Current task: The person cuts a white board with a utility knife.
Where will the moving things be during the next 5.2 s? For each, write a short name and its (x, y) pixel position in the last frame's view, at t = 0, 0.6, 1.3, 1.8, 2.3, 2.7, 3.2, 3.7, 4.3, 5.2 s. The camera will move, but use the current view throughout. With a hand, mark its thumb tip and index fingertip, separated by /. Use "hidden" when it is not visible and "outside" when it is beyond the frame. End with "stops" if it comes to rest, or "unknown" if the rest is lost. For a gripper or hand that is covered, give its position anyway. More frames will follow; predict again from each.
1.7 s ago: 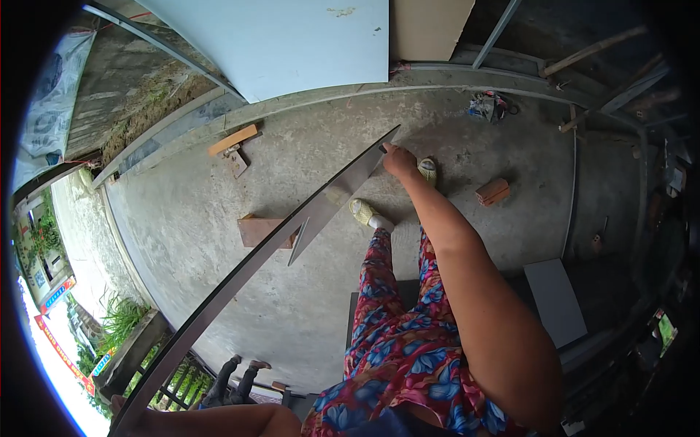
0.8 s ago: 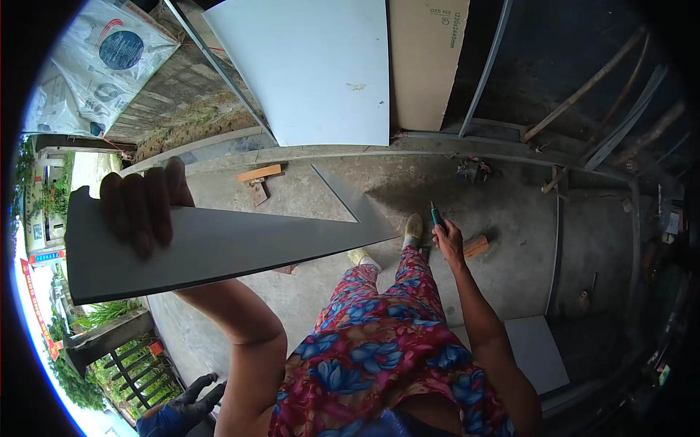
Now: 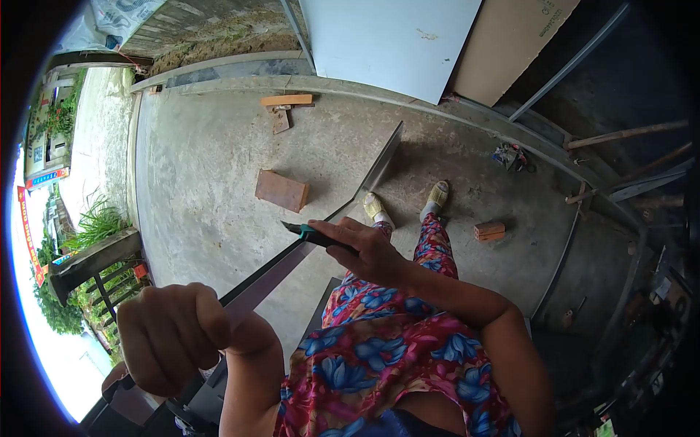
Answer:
L-shaped white board: (293, 256) (294, 248) (295, 232) (310, 171) (414, 141) (436, 111) (522, 76) (579, 83) (585, 67) (571, 78)
teal and black utility knife: (314, 235) (352, 203) (434, 97) (425, 233) (483, 293) (536, 226) (636, 169) (652, 131) (613, 178) hidden
left hand: (112, 390)/(183, 392) (130, 359)/(152, 361) (95, 337)/(142, 336) (327, 171)/(265, 158) unknown
right hand: (330, 250)/(315, 220) (356, 210)/(352, 197) (432, 103)/(440, 96) (391, 264)/(400, 230) (446, 309)/(479, 283) (514, 236)/(515, 220) (634, 171)/(622, 163) (652, 125)/(642, 123) (611, 174)/(605, 174) unknown

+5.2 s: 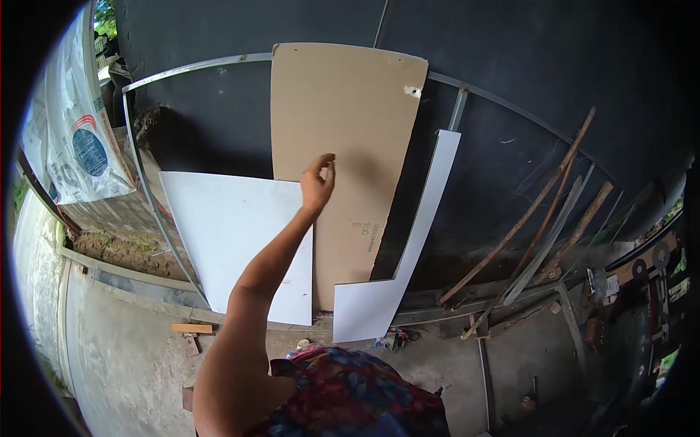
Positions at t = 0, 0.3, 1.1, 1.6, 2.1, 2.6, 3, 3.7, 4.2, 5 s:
large rectangular white board: (238, 240) (238, 240) (250, 248) (238, 261) (228, 295) (211, 290) (190, 286) (194, 291) (198, 291) (227, 306)
teal and black utility knife: hidden hidden (391, 403) (390, 387) (378, 371) (304, 341) (183, 283) (243, 291) (254, 288) (305, 293)
left hand: (332, 164)/(333, 155) (253, 169)/(240, 154) (248, 193)/(239, 177) (234, 223)/(221, 212) (216, 268)/(203, 261) (205, 266)/(197, 246) (187, 262)/(184, 250) (185, 263)/(183, 260) stops

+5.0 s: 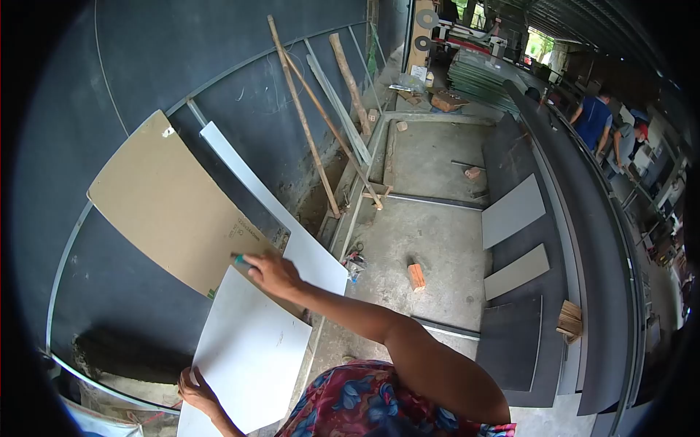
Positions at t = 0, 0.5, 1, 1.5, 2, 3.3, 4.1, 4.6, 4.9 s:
large rectangular white board: (246, 355) (240, 363) (222, 386) (208, 404) (206, 412) (238, 376) (226, 389) (218, 398) (217, 400)
teal and black utility knife: (244, 262) (225, 289) (219, 350) (191, 371) (184, 382) (242, 271) (171, 340) (130, 387) (153, 394)
left hand: (193, 368)/(189, 370) (189, 387)/(181, 385) (177, 427)/(174, 425) outside/(170, 433) outside/(153, 428) outside unknown
right hand: (252, 271)/(247, 256) (236, 296)/(230, 280) (225, 353)/(222, 344) (197, 379)/(190, 362) (192, 390)/(184, 373) (228, 279)/(238, 278) unknown

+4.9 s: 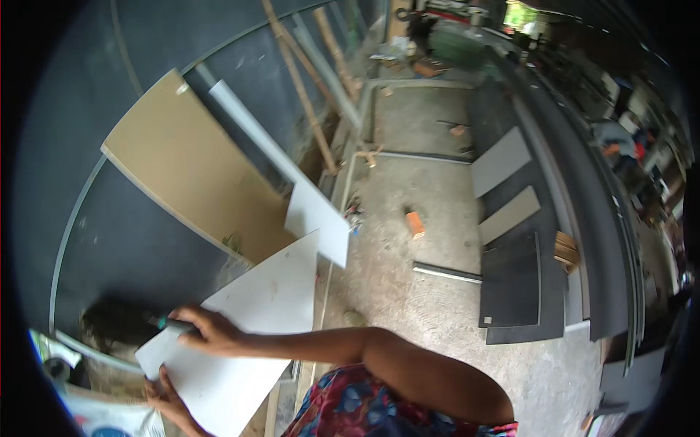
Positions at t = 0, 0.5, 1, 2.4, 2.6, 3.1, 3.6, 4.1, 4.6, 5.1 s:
large rectangular white board: (243, 333) (232, 354) (237, 351) (261, 343) (259, 372) (271, 361) (276, 312) (273, 285) (239, 299) (222, 308)
teal and black utility knife: (175, 324) (216, 339) (261, 281) (263, 277) (268, 298) (263, 298) (253, 278) (240, 317) (250, 301) (262, 280)
left hand: (162, 367)/(154, 369) (172, 402)/(163, 400) (180, 423)/(184, 427) outside outside outside (256, 407)/(259, 402) (263, 390)/(270, 393) (183, 256)/(167, 256) (150, 298)/(161, 304)
right hand: (185, 338)/(177, 314) (230, 344)/(214, 325) (268, 286)/(261, 274) (269, 290)/(266, 277) (271, 309)/(273, 296) (267, 307)/(265, 290) (261, 284)/(253, 268) (252, 314)/(242, 305) (232, 375)/(229, 371) (268, 294)/(259, 274)

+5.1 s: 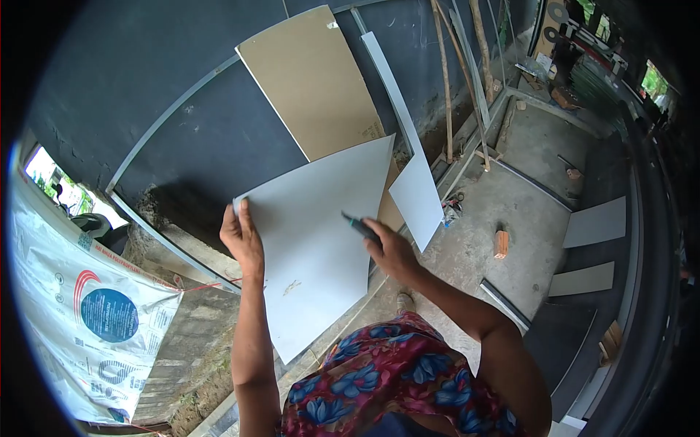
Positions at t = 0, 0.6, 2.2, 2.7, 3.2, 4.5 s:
large rectangular white board: (315, 238) (341, 235) hidden hidden (337, 267) (295, 293)
teal and black utility knife: (363, 229) (355, 198) hidden hidden (345, 173) (352, 246)
left hand: (244, 199)/(251, 209) (251, 230)/(257, 245) unknown
right hand: (362, 244)/(362, 222) (368, 213)/(359, 183) unknown

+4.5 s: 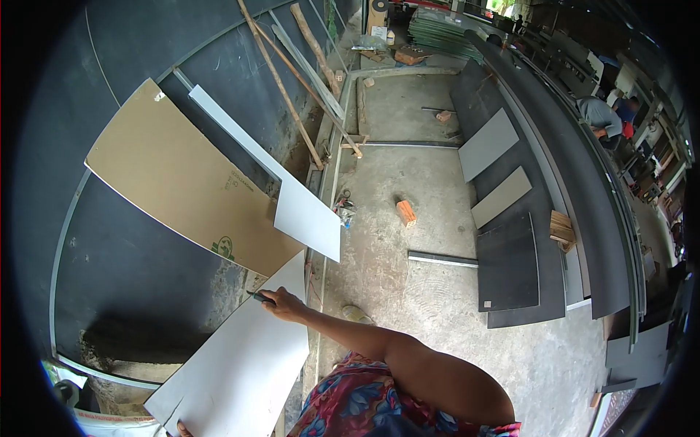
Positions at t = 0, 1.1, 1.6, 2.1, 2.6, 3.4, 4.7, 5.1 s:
large rectangular white board: (243, 366) hidden (236, 364) (235, 347) (236, 296) (253, 260) (240, 252) (232, 258)
teal and black utility knife: (262, 298) hidden (275, 289) (270, 268) (371, 269) (384, 252) (419, 289) (412, 312)

